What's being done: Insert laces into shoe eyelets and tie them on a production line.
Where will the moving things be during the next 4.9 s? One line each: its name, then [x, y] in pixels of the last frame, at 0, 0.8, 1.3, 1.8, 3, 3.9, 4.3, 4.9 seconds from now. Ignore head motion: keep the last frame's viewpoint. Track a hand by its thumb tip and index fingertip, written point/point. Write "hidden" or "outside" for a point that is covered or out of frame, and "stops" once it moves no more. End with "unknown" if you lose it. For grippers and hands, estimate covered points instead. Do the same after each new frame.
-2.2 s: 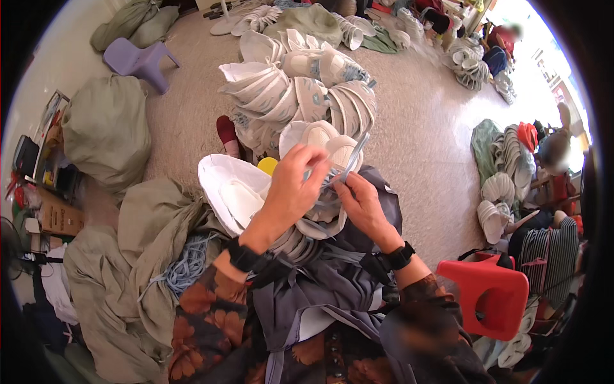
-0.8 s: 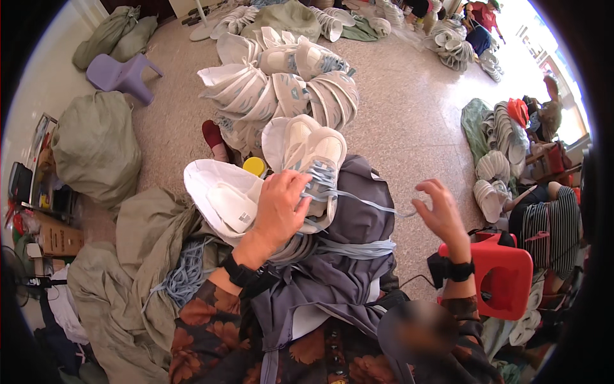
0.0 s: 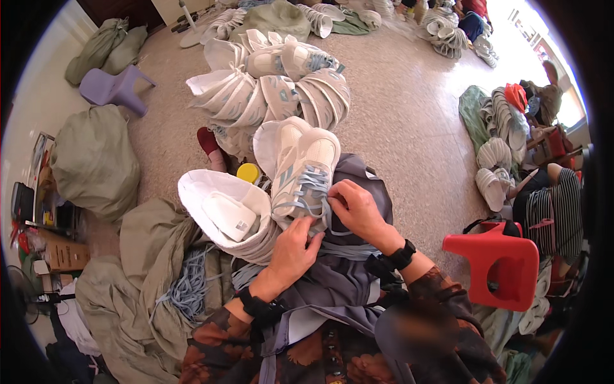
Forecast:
light blue shoelace: [314, 189] [316, 191] [314, 190] [316, 189] [314, 185] [309, 182] [312, 184] [302, 178]
left hand: [320, 233]/[317, 223] [328, 222]/[324, 214] [295, 202]/[292, 194] [297, 191]/[295, 188] [294, 181]/[291, 176] [291, 184]/[291, 184] [300, 189]/[296, 186] [304, 193]/[293, 183]
right hand: [334, 200]/[332, 196] [337, 197]/[335, 195] [338, 200]/[333, 196] [342, 195]/[341, 186] [336, 206]/[333, 194] [321, 202]/[319, 194] [329, 204]/[329, 200] [312, 179]/[313, 174]

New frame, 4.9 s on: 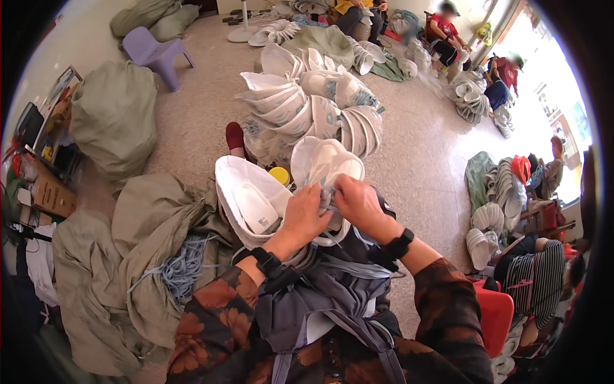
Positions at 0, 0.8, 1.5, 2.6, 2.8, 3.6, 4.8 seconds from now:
light blue shoelace: [329, 193] [332, 201] [339, 192] [338, 197] [337, 195] [333, 193] [348, 190]
left hand: [326, 207]/[320, 195] [307, 212]/[309, 202] [354, 219]/[349, 213] [325, 182]/[322, 165] [322, 192]/[316, 183] [320, 173]/[314, 175] [316, 176]/[320, 175]
right hand: [339, 196]/[341, 191] [351, 226]/[356, 223] [353, 196]/[342, 198] [342, 234]/[347, 208] [341, 231]/[357, 201] [337, 233]/[351, 208] [420, 188]/[415, 192]

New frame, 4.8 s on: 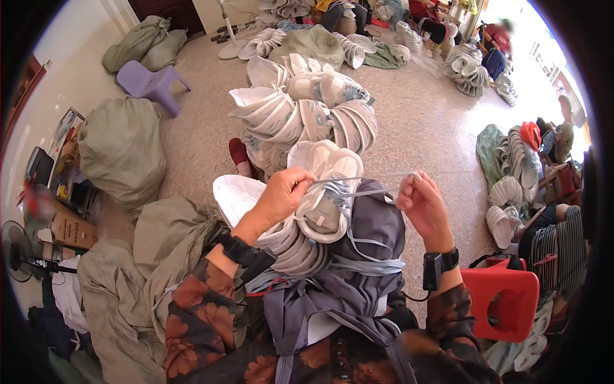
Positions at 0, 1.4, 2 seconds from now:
left hand: [311, 181]/[315, 179] [321, 201]/[321, 194] [315, 198]/[315, 195]
right hand: [418, 177]/[413, 182] [322, 212]/[317, 194] [348, 216]/[348, 225]

